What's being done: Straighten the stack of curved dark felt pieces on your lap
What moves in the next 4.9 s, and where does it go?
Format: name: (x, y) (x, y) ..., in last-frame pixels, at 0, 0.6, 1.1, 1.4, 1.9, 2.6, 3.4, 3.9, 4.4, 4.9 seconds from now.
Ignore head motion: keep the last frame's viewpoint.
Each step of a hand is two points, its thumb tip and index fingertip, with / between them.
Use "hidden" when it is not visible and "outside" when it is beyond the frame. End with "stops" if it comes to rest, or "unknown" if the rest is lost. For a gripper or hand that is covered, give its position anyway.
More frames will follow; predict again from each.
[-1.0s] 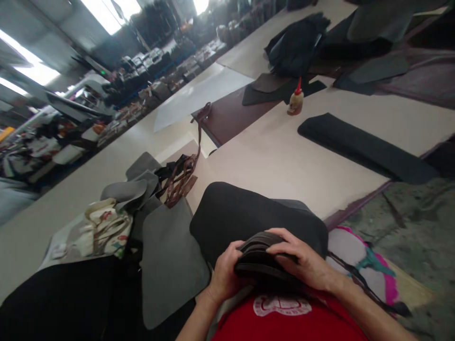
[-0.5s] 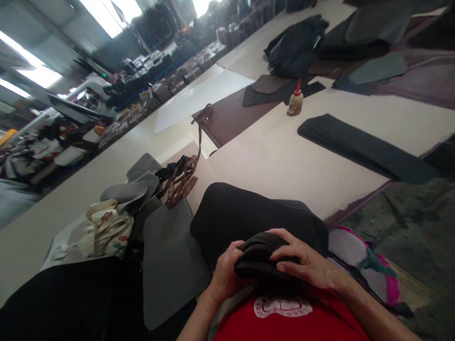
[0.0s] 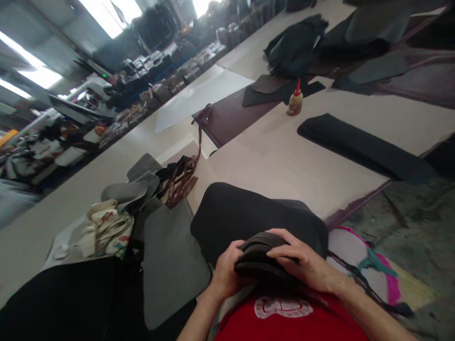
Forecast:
right hand: (280, 259)/(268, 260) (278, 267)/(271, 267) (279, 265)/(270, 267) (278, 268)/(271, 268) (280, 266)/(270, 269) (278, 263)/(269, 263) (278, 268)/(272, 268) (279, 265)/(270, 268) (277, 268)/(272, 267) (279, 267)/(265, 242)

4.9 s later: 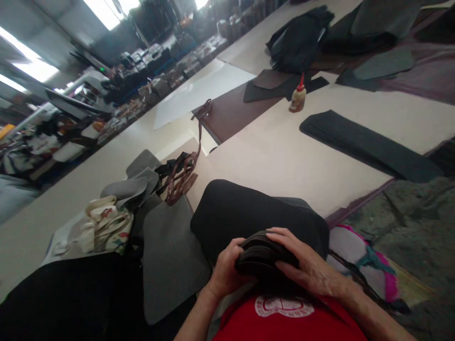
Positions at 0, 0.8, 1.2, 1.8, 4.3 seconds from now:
stack of curved dark felt pieces: (264, 257) (268, 252) (270, 292) (257, 289) (267, 277)
left hand: (258, 280)/(248, 259) (259, 280)/(242, 234) (255, 294)/(253, 275) (234, 302)/(222, 282) (266, 265)/(277, 270)
right hand: (280, 265)/(266, 240) (271, 256)/(268, 215) (290, 303)/(275, 271) (286, 299)/(284, 274) (295, 297)/(276, 283)

